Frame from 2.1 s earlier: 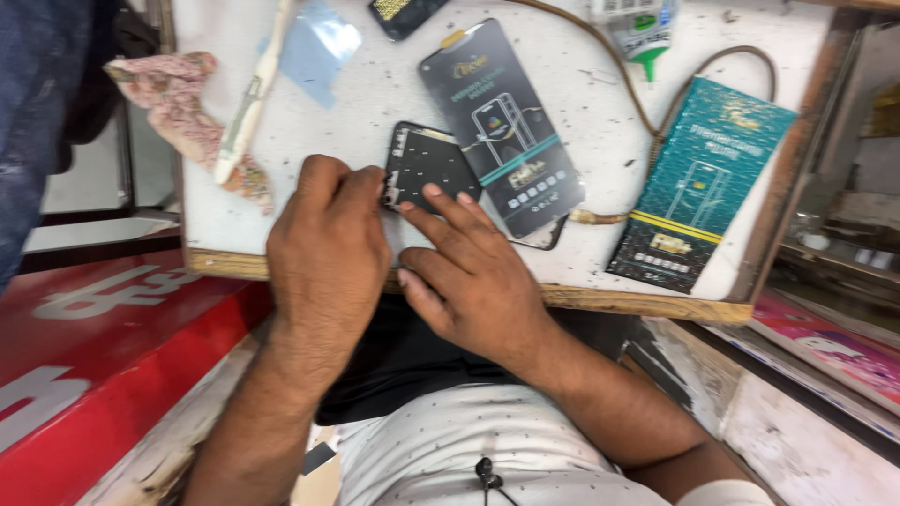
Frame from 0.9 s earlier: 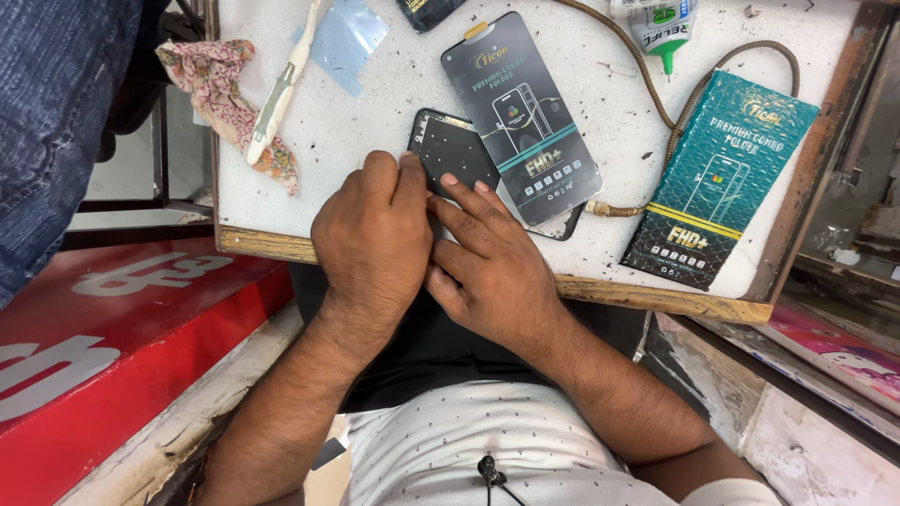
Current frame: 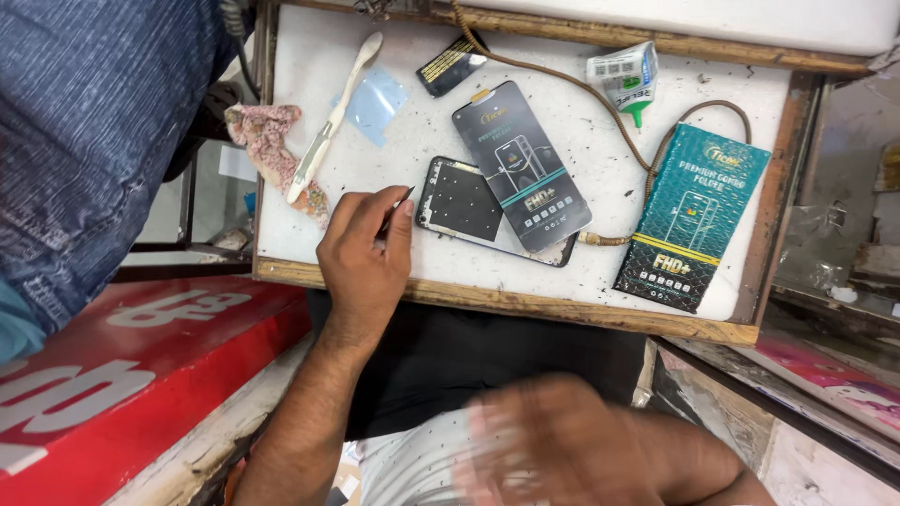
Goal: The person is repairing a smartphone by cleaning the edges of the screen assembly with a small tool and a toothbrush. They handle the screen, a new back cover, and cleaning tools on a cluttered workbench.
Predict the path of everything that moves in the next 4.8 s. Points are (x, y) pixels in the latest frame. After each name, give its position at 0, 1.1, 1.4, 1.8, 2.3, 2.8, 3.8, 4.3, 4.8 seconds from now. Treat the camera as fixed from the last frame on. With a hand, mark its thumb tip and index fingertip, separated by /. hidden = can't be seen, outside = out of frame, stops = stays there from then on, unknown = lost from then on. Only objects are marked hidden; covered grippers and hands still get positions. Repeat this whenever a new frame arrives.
left hand: (410, 207)/(402, 192) (417, 212)/(418, 195) (421, 215)/(421, 191) (430, 224)/(427, 205) (410, 209)/(409, 193) (413, 217)/(414, 202) stops
right hand: (538, 469)/(522, 442) (435, 296)/(432, 269) (438, 296)/(435, 270) stops

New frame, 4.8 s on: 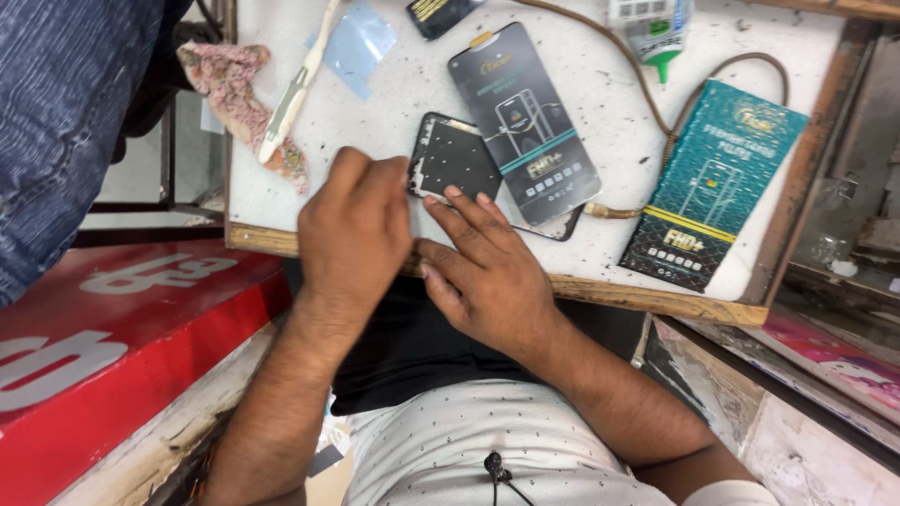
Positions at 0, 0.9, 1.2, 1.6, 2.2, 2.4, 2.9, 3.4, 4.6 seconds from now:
small metal blade: hidden (367, 137) (347, 135) (394, 138) hidden hidden hidden hidden hidden
left hand: (398, 183)/(401, 165) (361, 153)/(366, 159) (339, 148)/(341, 133) (390, 154)/(387, 130) (405, 151)/(416, 130) (407, 148)/(422, 135) (404, 146)/(420, 139) (421, 141)/(414, 147) (342, 208)/(331, 209)
right hand: (427, 271)/(423, 246) (430, 315)/(449, 297) (433, 289)/(427, 279) (429, 278)/(421, 265) (423, 267)/(421, 242) (426, 269)/(425, 243) (423, 273)/(424, 248) (421, 275)/(421, 252) (429, 274)/(420, 245)

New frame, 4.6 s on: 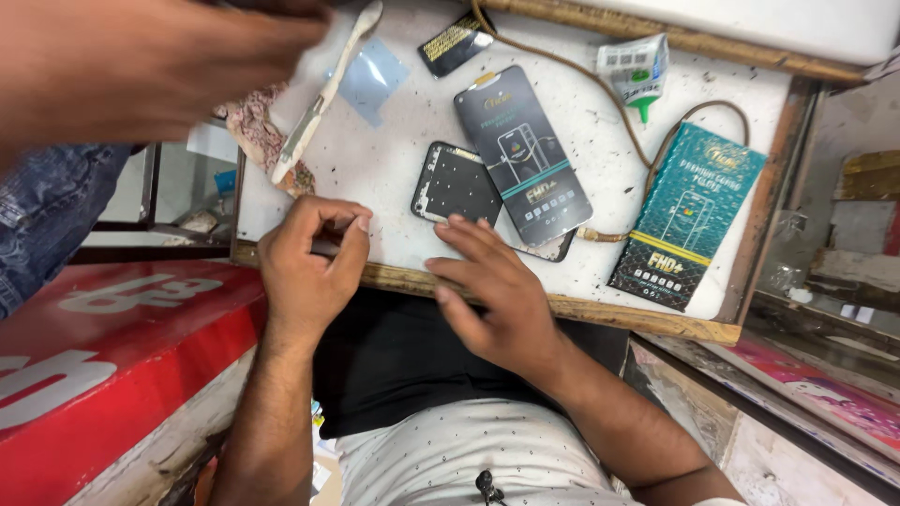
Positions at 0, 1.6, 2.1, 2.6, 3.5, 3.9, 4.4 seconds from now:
small metal blade: hidden (342, 214) (364, 215) (383, 215) hidden hidden hidden
left hand: (353, 229)/(343, 230) (365, 203)/(355, 199) (364, 204)/(351, 203) (370, 224)/(364, 212) (404, 215)/(406, 195) (404, 214)/(409, 183) (425, 224)/(418, 206)
right hand: (438, 292)/(430, 264) outside outside (705, 309)/(665, 346) (426, 305)/(426, 274) (427, 302)/(427, 271) (427, 303)/(429, 268)

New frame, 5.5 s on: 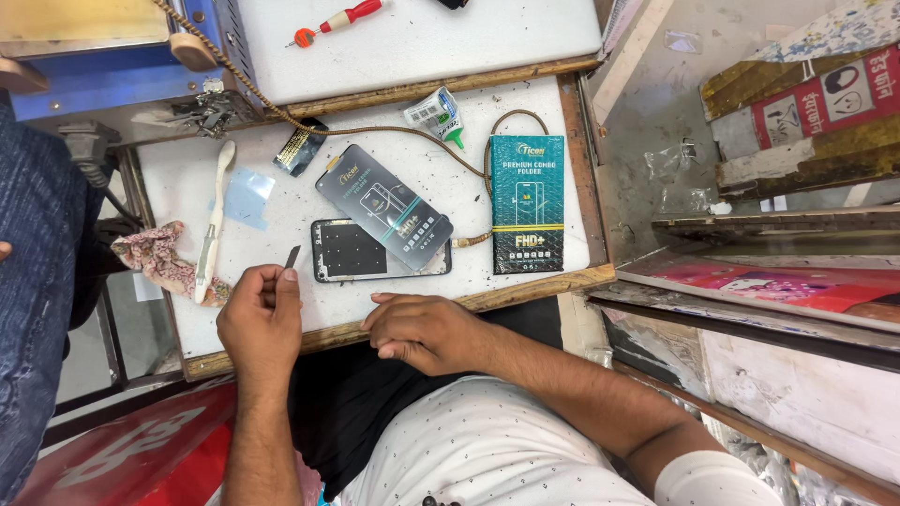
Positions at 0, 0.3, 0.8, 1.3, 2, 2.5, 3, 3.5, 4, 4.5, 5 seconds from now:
small metal blade: (292, 257) (292, 239) hidden hidden hidden hidden hidden hidden hidden hidden hidden
replacement phone screen with green backing: (384, 207) (384, 207) (384, 207) (384, 207) (384, 225) (369, 251) (456, 265) (512, 242) (515, 243) (498, 240) (497, 244)
left hand: (291, 273)/(288, 278) (284, 255)/(282, 248) (193, 138)/(198, 162) (321, 215)/(347, 172) (357, 239)/(407, 199) (400, 300)/(397, 233) (381, 297)/(314, 199) (260, 284)/(233, 260) (284, 281)/(266, 260) (257, 252)/(235, 234) (203, 228)/(185, 215)
right hand: (381, 358)/(385, 349) (386, 356)/(394, 352) (480, 335)/(474, 331) (497, 270)/(499, 242) (497, 262)/(503, 224) (400, 306)/(421, 205) (437, 301)/(444, 203) (495, 280)/(514, 198) (566, 243)/(571, 193) (489, 253)/(485, 219) (416, 222)/(419, 216)

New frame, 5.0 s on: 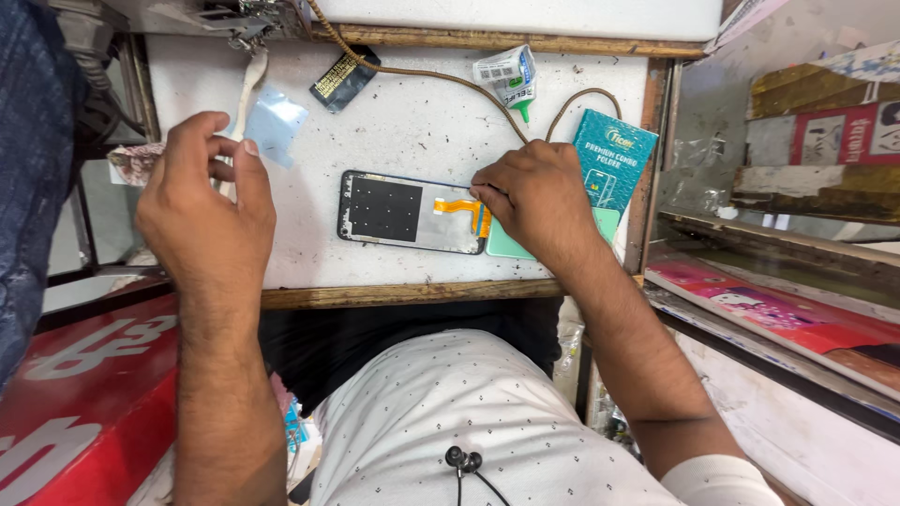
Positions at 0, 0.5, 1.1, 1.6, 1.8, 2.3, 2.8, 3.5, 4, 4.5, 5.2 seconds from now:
white toothbrush: (236, 138) (290, 144) (390, 179) (386, 171) (411, 171) (373, 169) (243, 143) (232, 151) (232, 151) (236, 146) (300, 277)
left hand: (242, 151)/(224, 131) (287, 180)/(285, 150) (380, 188)/(403, 181) (371, 184)/(400, 173) (368, 188)/(398, 175) (370, 174)/(396, 158) (241, 165)/(233, 139) (292, 171)/(286, 171) (325, 162)/(318, 162) (257, 190)/(227, 159) (276, 307)/(296, 268)
right hand: (476, 193)/(480, 187) (486, 195)/(491, 159) (426, 310)/(413, 257) (426, 306)/(418, 251) (425, 307)/(418, 251) (422, 311)/(420, 250) (418, 319)/(416, 252) (412, 323)/(408, 255) (414, 326)/(408, 258) (417, 330)/(403, 277) (477, 304)/(468, 282)

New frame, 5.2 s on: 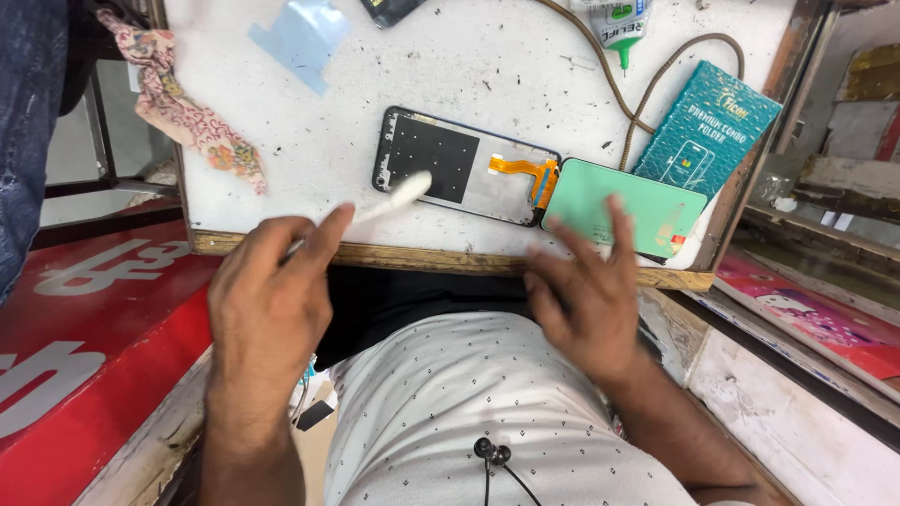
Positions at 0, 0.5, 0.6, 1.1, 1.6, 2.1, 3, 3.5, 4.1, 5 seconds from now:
white toothbrush: (345, 222) (374, 223) (435, 240) (390, 223) (451, 230) (468, 242) (434, 274) (445, 279) (362, 188) (251, 57)
open smartphone body: (465, 167) (486, 159) stops
left hand: (314, 252)/(342, 212) (364, 238)/(396, 203) (410, 254)/(442, 222) (370, 246)/(401, 207) (418, 249)/(448, 228) (449, 260)/(474, 234) (406, 288)/(427, 264) (429, 296)/(446, 270) (346, 226)/(349, 188) (325, 129)/(309, 107)
right hand: (530, 278)/(528, 254) (540, 234)/(574, 137) (537, 232)/(568, 136) (539, 229)/(562, 134) (547, 246)/(550, 156) (612, 286)/(616, 271) (519, 278)/(509, 259) (511, 284)/(502, 258) (510, 285)/(503, 256) outside

